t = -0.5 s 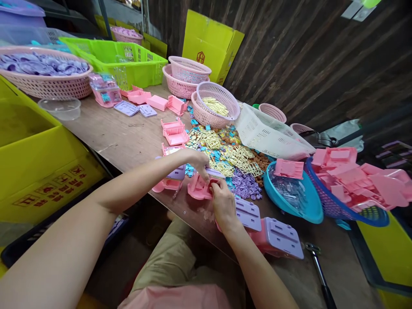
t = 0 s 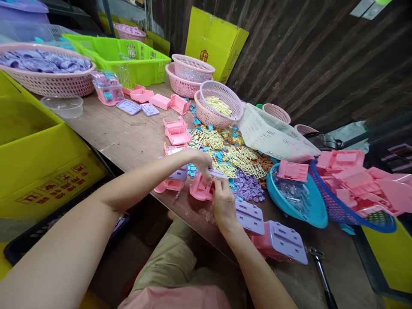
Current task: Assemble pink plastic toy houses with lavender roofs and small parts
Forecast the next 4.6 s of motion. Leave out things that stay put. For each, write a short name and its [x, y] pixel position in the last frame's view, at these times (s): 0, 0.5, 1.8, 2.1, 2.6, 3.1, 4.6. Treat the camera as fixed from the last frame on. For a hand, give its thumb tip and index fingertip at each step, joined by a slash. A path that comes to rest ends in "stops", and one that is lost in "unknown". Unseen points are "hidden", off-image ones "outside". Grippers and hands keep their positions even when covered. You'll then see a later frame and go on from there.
pink toy house with lavender roof: [207, 184] [205, 186] [212, 196] stops
small orange-brown plastic part: hidden hidden hidden [198, 200] [198, 193] [164, 188] [174, 175]
left hand: [210, 184]/[205, 178] [204, 184]/[208, 180] [219, 197]/[214, 176] [196, 173]/[213, 187] [181, 183]/[184, 170] [169, 172]/[174, 158] [168, 166]/[171, 157]
right hand: [215, 187]/[209, 183] [221, 196]/[218, 191] [213, 217]/[231, 203] [197, 210]/[198, 197] [198, 197]/[192, 193] [167, 191]/[162, 188] [179, 177]/[177, 168]

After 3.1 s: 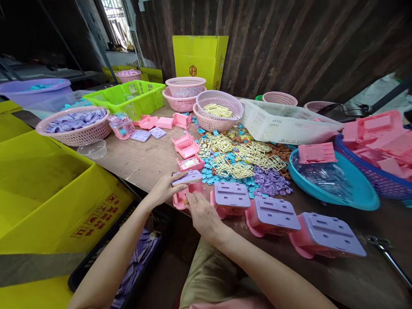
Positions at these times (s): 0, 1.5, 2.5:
small orange-brown plastic part: [186, 201] [192, 186] hidden
left hand: [187, 185]/[189, 171] [185, 179]/[185, 170] [188, 194]/[188, 177]
right hand: [190, 202]/[184, 201] [197, 187]/[194, 179] [190, 206]/[202, 183]

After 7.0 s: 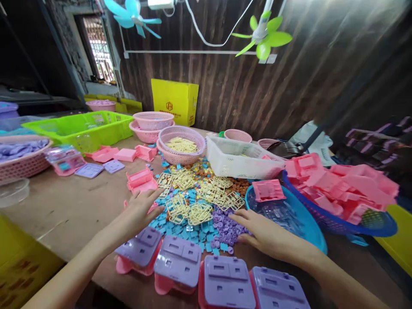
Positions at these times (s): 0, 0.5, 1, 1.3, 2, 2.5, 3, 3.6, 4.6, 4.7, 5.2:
pink toy house with lavender roof: [280, 292] [280, 292] [280, 292] [280, 292] [280, 292] [280, 292] [280, 292] [280, 292] [280, 301] [279, 300] [275, 296]
small blue plastic part: hidden hidden hidden hidden hidden [290, 272] outside outside outside hidden hidden
left hand: [164, 205]/[166, 190] [166, 280]/[176, 233] [187, 229]/[192, 221] [194, 221]/[203, 210] [199, 236]/[199, 232] [209, 229]/[205, 230] [207, 232]/[209, 227] [234, 229]/[229, 224] [265, 262]/[260, 260] stops
right hand: [239, 234]/[228, 218] outside/[212, 253] [221, 231]/[216, 232] [213, 222]/[204, 216] [220, 220]/[218, 226] [280, 271]/[288, 281] outside outside outside outside outside

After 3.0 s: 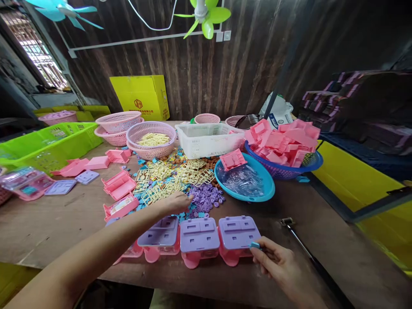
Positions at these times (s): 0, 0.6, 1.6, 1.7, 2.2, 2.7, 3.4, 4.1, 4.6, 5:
small blue plastic part: [255, 245] [243, 260] [236, 258] hidden hidden hidden hidden [232, 252] stops
small blue plastic part: hidden hidden hidden hidden hidden hidden hidden [203, 271] [197, 263] [195, 260]
left hand: [187, 208]/[188, 204] [204, 198]/[201, 196] [230, 214]/[228, 215] [230, 214]/[229, 215] [229, 215]/[229, 215] [230, 216]/[230, 216] [232, 229]/[233, 242] [187, 241]/[189, 234] [198, 221]/[189, 221] [198, 221]/[189, 222]
right hand: [249, 248]/[250, 255] [240, 260]/[241, 272] [236, 255]/[229, 260] [236, 257]/[228, 260] [237, 253]/[231, 260] [236, 254]/[227, 255] [245, 262]/[238, 254] [200, 270]/[202, 282] [193, 257]/[192, 264] [193, 256]/[191, 262]

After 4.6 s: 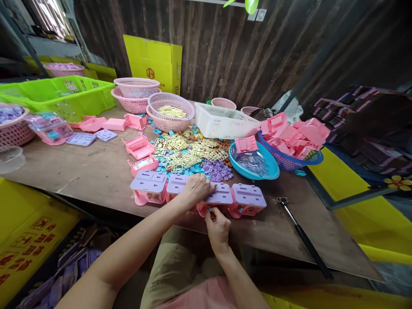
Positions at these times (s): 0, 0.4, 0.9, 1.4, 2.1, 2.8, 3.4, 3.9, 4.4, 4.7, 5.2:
small blue plastic part: [211, 214] [210, 211] hidden hidden hidden [209, 204] stops
small blue plastic part: hidden hidden hidden hidden [195, 206] [178, 197] [178, 197] [179, 198] stops
left hand: [215, 185]/[205, 185] [214, 184]/[205, 185] [214, 183]/[206, 185] [216, 182]/[208, 182] [182, 190]/[189, 184] [178, 192]/[184, 177] [179, 192]/[184, 176] [179, 193]/[185, 177] [179, 190]/[185, 179] [171, 186]/[178, 168] [143, 196]/[149, 171]
right hand: [209, 208]/[206, 215] [210, 207]/[205, 213] [210, 206]/[205, 210] [209, 203]/[206, 206] [193, 207]/[193, 212] [178, 196]/[177, 199] [179, 197]/[177, 200] [178, 196]/[177, 198] [179, 200]/[181, 203] [216, 166]/[215, 168] [207, 181]/[204, 178]

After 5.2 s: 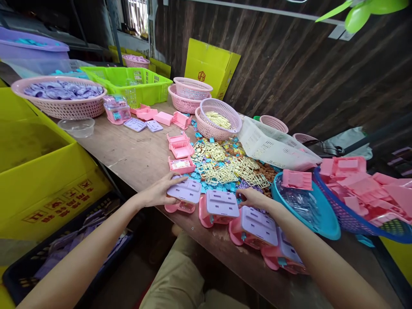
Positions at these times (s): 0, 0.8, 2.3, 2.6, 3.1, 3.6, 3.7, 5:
pink toy house with lavender roof: [183, 195] [183, 193] [184, 192] [183, 192] [185, 191] [182, 188] [183, 189] [199, 197]
small blue plastic part: hidden [250, 180] [178, 200] [179, 198] [180, 197] [178, 197] [177, 196] hidden
left hand: [178, 200]/[190, 177] [176, 183]/[176, 174] [177, 183]/[177, 176] [176, 183]/[176, 176] [177, 183]/[177, 177] [173, 181]/[174, 177] [174, 181]/[174, 176] [195, 216]/[205, 190]
right hand: [240, 206]/[237, 201] [246, 184]/[253, 190] [181, 200]/[180, 207] [181, 199]/[179, 206] [182, 199]/[179, 202] [178, 198]/[175, 199] [178, 200]/[175, 200] [246, 237]/[248, 202]

